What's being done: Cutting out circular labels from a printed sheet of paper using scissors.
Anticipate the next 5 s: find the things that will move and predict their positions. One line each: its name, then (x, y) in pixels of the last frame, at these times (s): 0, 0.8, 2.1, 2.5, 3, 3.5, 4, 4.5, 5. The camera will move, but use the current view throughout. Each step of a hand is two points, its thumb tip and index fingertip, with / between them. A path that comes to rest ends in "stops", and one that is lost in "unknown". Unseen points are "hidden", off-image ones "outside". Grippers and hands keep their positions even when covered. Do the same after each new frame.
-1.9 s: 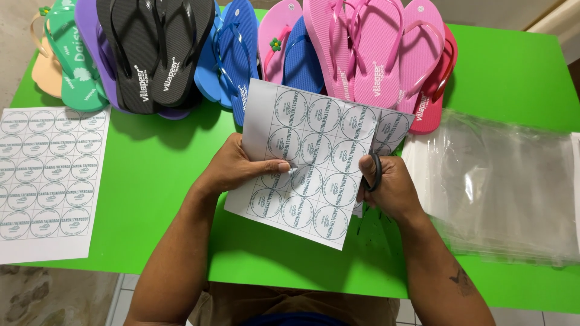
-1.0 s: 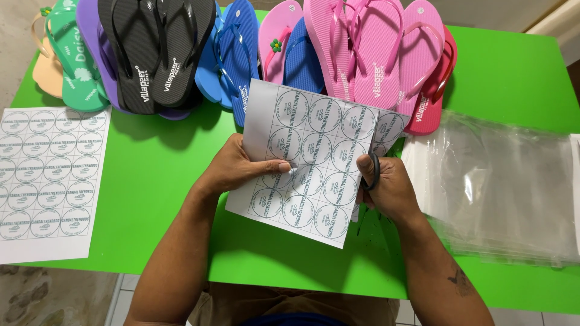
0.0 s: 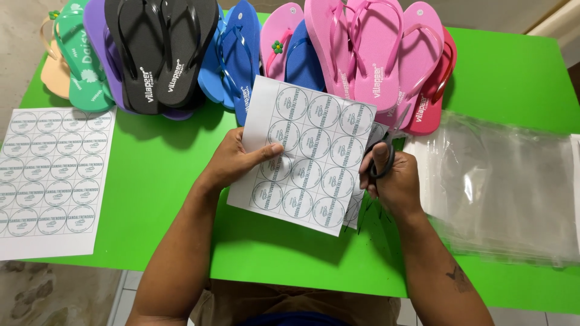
black-handled scissors: (384, 152) (415, 141) (420, 152) (391, 149) (384, 152) (341, 181) stops
partly cut label sheet: (301, 156) (226, 174) (214, 180) stops
strip of round labels: (364, 177) (357, 173) (319, 147) (297, 137) (296, 135) (287, 134) (292, 138) stops
left hand: (288, 148)/(281, 149) (210, 164)/(201, 154) (328, 131)/(324, 135) (328, 143)/(322, 152) (329, 145)/(326, 150) (324, 136)/(323, 133) (328, 143)/(329, 142) stops
right hand: (380, 140)/(363, 172) (385, 138)/(410, 135) (391, 139)/(408, 134) (356, 147)/(383, 137) (368, 145)/(366, 143) (327, 180)/(329, 205) (330, 175)/(331, 202) stops

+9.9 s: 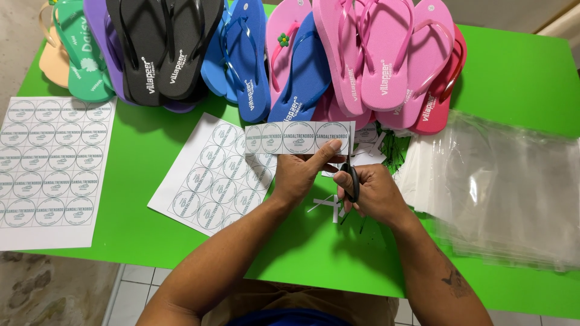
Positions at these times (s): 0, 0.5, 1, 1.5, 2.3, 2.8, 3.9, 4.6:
black-handled scissors: (351, 170) (350, 170) (354, 168) (354, 168) (390, 156) (414, 151) (341, 177) (341, 176)
strip of round labels: (300, 138) (299, 137) (301, 139) (301, 139) (303, 140) (312, 133) (305, 132) (305, 133)
left hand: (338, 148)/(336, 149) (341, 144)/(338, 145) (339, 151)/(337, 150) (338, 149)/(337, 148) (348, 147)/(341, 142) (333, 136)/(330, 140) (328, 138)/(326, 138) (328, 140)/(327, 138)
right hand: (333, 171)/(339, 197) (333, 171)/(339, 197) (337, 169)/(340, 195) (336, 168)/(341, 195) (349, 156)/(363, 146) (373, 142)/(396, 135) (328, 176)/(330, 201) (328, 175)/(329, 201)

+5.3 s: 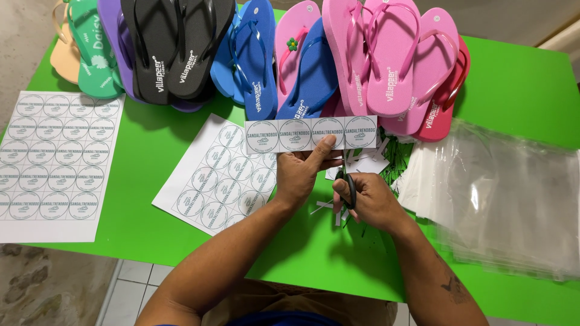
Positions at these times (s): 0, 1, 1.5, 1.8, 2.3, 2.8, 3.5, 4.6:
strip of round labels: (311, 135) (310, 134) (313, 139) (312, 139) (313, 139) (312, 140) (314, 144) (316, 146)
left hand: (336, 139)/(334, 139) (333, 139)/(332, 139) (342, 141)/(338, 142) (341, 142)/(340, 144) (342, 141)/(340, 146) (341, 141)/(339, 144) (343, 145)/(337, 142) (345, 148)/(338, 146)

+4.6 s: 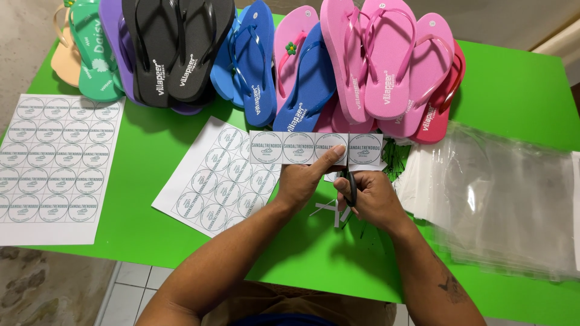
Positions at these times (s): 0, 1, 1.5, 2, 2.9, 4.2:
black-handled scissors: (349, 176) (368, 168) (389, 159) (411, 150) (342, 183) (344, 180)
strip of round labels: (314, 149) (284, 146) (306, 152) (330, 138) (325, 134) (327, 139)
left hand: (344, 150)/(336, 148) (322, 148)/(319, 156) (349, 154)/(333, 182) (331, 138)/(325, 164) (326, 138)/(331, 142) (331, 143)/(333, 144)
right hand: (331, 176)/(344, 204) (366, 154)/(350, 182) (349, 165)/(371, 151) (374, 151)/(396, 143) (333, 182)/(331, 201) (331, 180)/(333, 203)

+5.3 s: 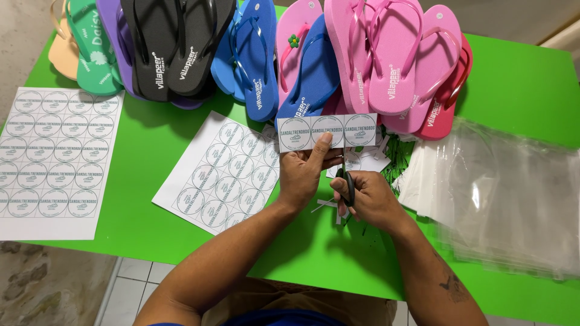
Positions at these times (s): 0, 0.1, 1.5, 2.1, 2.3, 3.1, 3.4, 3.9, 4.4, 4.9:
strip of round labels: (327, 132) (327, 132) (329, 138) (328, 137) (327, 138) (329, 144) (329, 144) (329, 144) (333, 146) (334, 146)
left hand: (331, 135)/(336, 137) (332, 134)/(335, 136) (340, 141)/(339, 144) (340, 138)/(339, 143) (342, 139)/(339, 141) (348, 141)/(340, 141) (346, 140)/(340, 140) (346, 141)/(340, 140) (345, 148)/(338, 144) (345, 147)/(336, 140)

